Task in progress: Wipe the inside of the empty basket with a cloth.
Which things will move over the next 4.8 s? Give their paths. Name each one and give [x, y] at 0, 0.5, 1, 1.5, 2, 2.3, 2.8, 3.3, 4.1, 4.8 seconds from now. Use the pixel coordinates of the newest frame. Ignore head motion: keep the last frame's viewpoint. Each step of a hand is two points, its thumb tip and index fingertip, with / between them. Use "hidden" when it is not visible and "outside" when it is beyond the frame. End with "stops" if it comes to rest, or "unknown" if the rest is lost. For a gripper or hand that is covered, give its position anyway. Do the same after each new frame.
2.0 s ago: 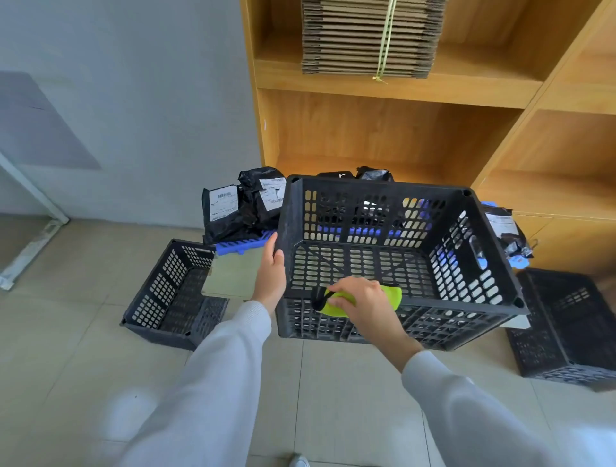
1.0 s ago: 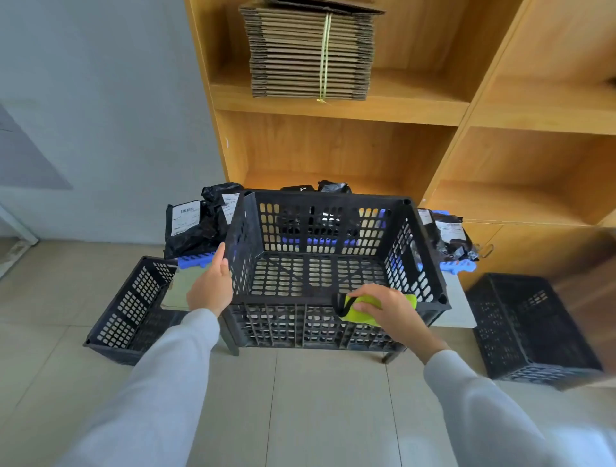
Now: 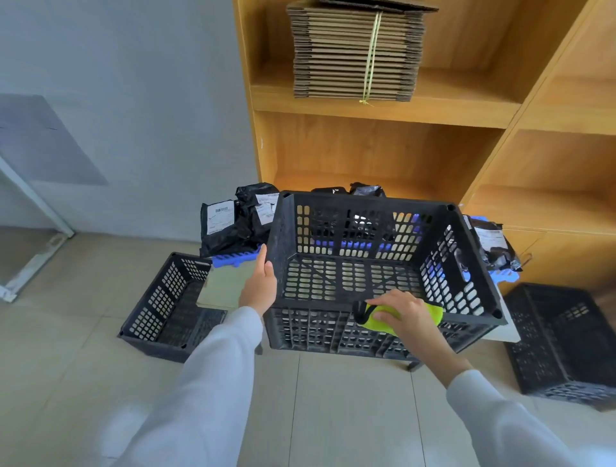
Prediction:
black plastic basket: [368, 270] [367, 271] [375, 265] [379, 254] [368, 238] [367, 227] [367, 237] [379, 248] [360, 235] [363, 236]
lime green cloth: [399, 316] [316, 310] [303, 296] [323, 265] [306, 264] [294, 269] [289, 256] [288, 227] [289, 259] [289, 253]
left hand: [266, 264]/[266, 246] [267, 260]/[261, 242] [267, 254]/[259, 239] [278, 223]/[281, 207] stops
right hand: [376, 314]/[368, 305] [291, 303]/[288, 294] [292, 275]/[294, 275] [317, 249]/[312, 248] [303, 258]/[310, 248] [292, 262]/[299, 257] [288, 248]/[291, 246] [286, 213]/[289, 213] [289, 250]/[293, 247] [285, 243]/[291, 243]

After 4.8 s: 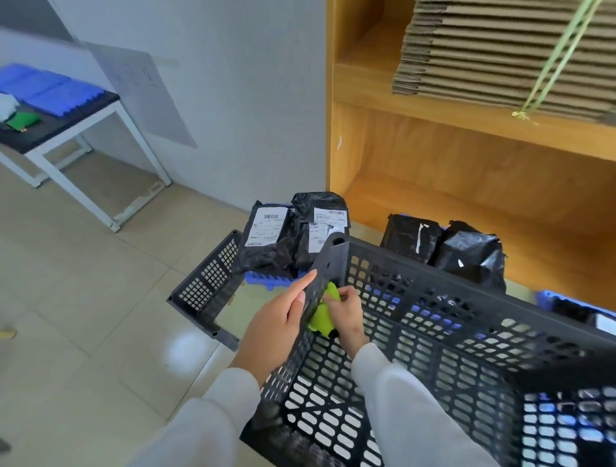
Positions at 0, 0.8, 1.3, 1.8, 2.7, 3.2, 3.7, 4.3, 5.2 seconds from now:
black plastic basket: [433, 371] [439, 382] [425, 364] [446, 390] [430, 376] [432, 382] [439, 398] [422, 379] [439, 403]
lime green cloth: [324, 311] [314, 337] [316, 345] [307, 343] [308, 356] [303, 354] [294, 367] [294, 392] [274, 398]
right hand: [323, 296]/[331, 297] [317, 319]/[325, 314] [316, 336]/[326, 326] [306, 327]/[317, 323] [308, 349]/[318, 341] [297, 339]/[311, 340] [296, 349]/[309, 346] [297, 378]/[306, 374] [271, 378]/[283, 368]

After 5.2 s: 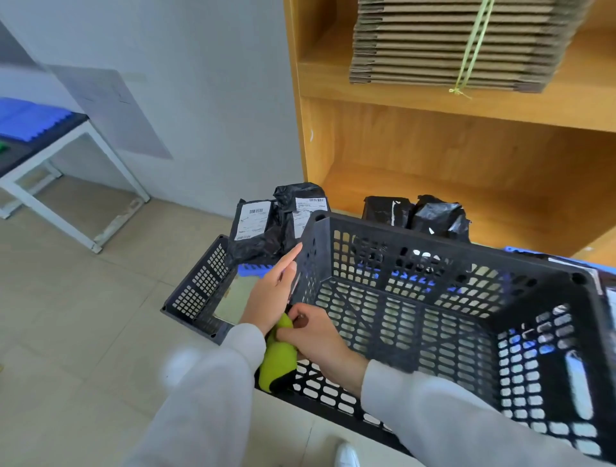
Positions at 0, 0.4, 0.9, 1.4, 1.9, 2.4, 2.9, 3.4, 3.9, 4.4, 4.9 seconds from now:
black plastic basket: [419, 332] [414, 327] [398, 315] [406, 321] [413, 326] [402, 319] [402, 321] [411, 337] [404, 332] [397, 321] [414, 328]
lime green cloth: [279, 354] [288, 357] [301, 371] [296, 377] [290, 373] [308, 389] [306, 388] [310, 384] [323, 391] [321, 396] [335, 398]
right hand: [275, 337]/[285, 329] [283, 347]/[294, 339] [299, 354]/[300, 346] [288, 376]/[289, 369] [282, 376]/[275, 364] [297, 383]/[286, 372] [300, 382]/[290, 373] [305, 384]/[292, 373] [324, 394]/[305, 377] [327, 396]/[309, 385] [336, 396]/[319, 387]

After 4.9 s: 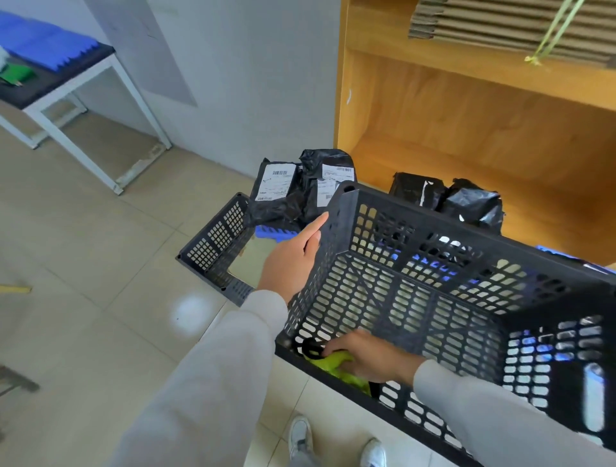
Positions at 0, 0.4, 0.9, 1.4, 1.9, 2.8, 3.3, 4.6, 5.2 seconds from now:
black plastic basket: [433, 316] [445, 328] [436, 320] [424, 310] [435, 318] [452, 347] [445, 327] [455, 349] [458, 337]
lime green cloth: [339, 368] [372, 383] [353, 374] [342, 374] [364, 379] [405, 403] [379, 390] [470, 443] [418, 409]
left hand: [314, 230]/[324, 210] [314, 232]/[325, 211] [314, 231]/[325, 211] [313, 231]/[323, 212] [313, 232]/[324, 211] [361, 330]/[373, 328] [360, 324]/[364, 322] [369, 333]/[377, 333] [383, 333]/[393, 332]
right hand: [340, 366]/[324, 355] [378, 385]/[356, 380] [354, 376]/[338, 364] [346, 372]/[334, 365] [367, 377]/[350, 371] [404, 405]/[379, 383] [375, 390]/[361, 372] [466, 440]/[439, 424] [419, 412]/[398, 391]

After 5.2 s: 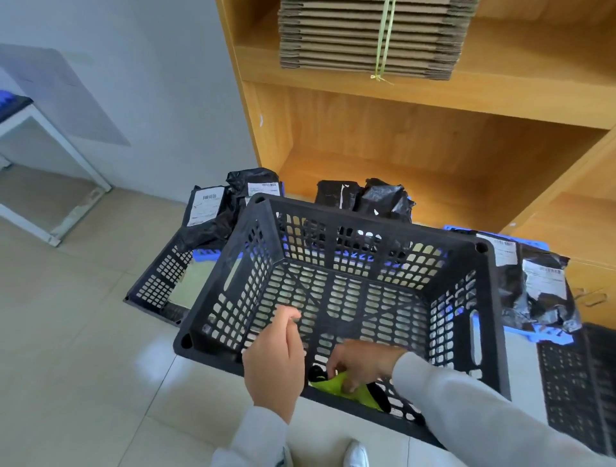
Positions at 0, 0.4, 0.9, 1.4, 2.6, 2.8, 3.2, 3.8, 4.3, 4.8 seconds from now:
black plastic basket: [345, 308] [344, 303] [348, 313] [350, 318] [349, 310] [348, 317] [351, 325] [360, 331] [346, 310] [353, 304]
lime green cloth: [346, 387] [341, 389] [359, 391] [391, 401] [374, 397] [385, 396] [415, 407] [435, 391] [402, 374] [399, 400]
left hand: [284, 319]/[298, 317] [284, 316]/[296, 317] [291, 318]/[301, 324] [293, 324]/[303, 329] [289, 321]/[297, 332] [289, 323]/[299, 333] [298, 327]/[306, 334] [432, 399]/[428, 363] [401, 377]/[397, 359] [407, 407]/[419, 384]
right hand: [346, 389]/[329, 375] [345, 388]/[330, 376] [358, 391]/[340, 376] [393, 401]/[369, 384] [374, 399]/[358, 385] [383, 396]/[367, 382] [418, 407]/[395, 395] [416, 379]/[421, 345] [468, 321]/[499, 280] [481, 326]/[505, 281]

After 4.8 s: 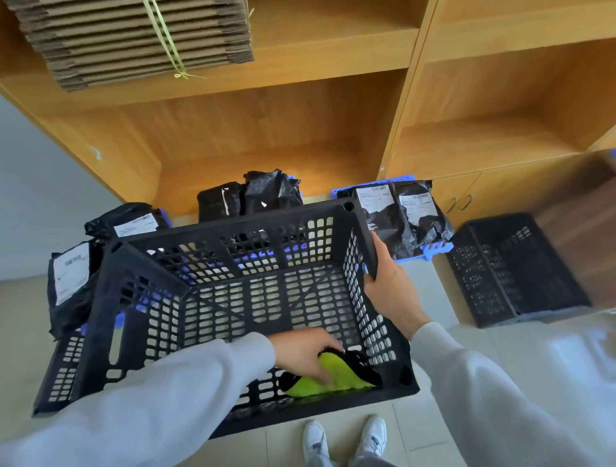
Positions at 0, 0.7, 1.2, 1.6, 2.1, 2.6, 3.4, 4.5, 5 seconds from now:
lime green cloth: [329, 376] [332, 380] [334, 380] [340, 378] [352, 376] [349, 376] [373, 349] [361, 345] [360, 342]
left hand: [335, 379]/[343, 350] [342, 377]/[346, 373] [351, 378]/[357, 367] [356, 376]/[365, 367] [373, 374]/[361, 363] [355, 355]/[353, 344] [388, 341]/[367, 324] [353, 327]/[345, 324] [355, 326]/[338, 316]
right hand: [370, 276]/[374, 230] [368, 273]/[370, 240] [367, 273]/[367, 252] [365, 275]/[367, 259] [367, 272]/[370, 260] [368, 274]/[369, 263] [366, 272]/[369, 255] [373, 250]/[368, 251] [380, 246]/[368, 240]

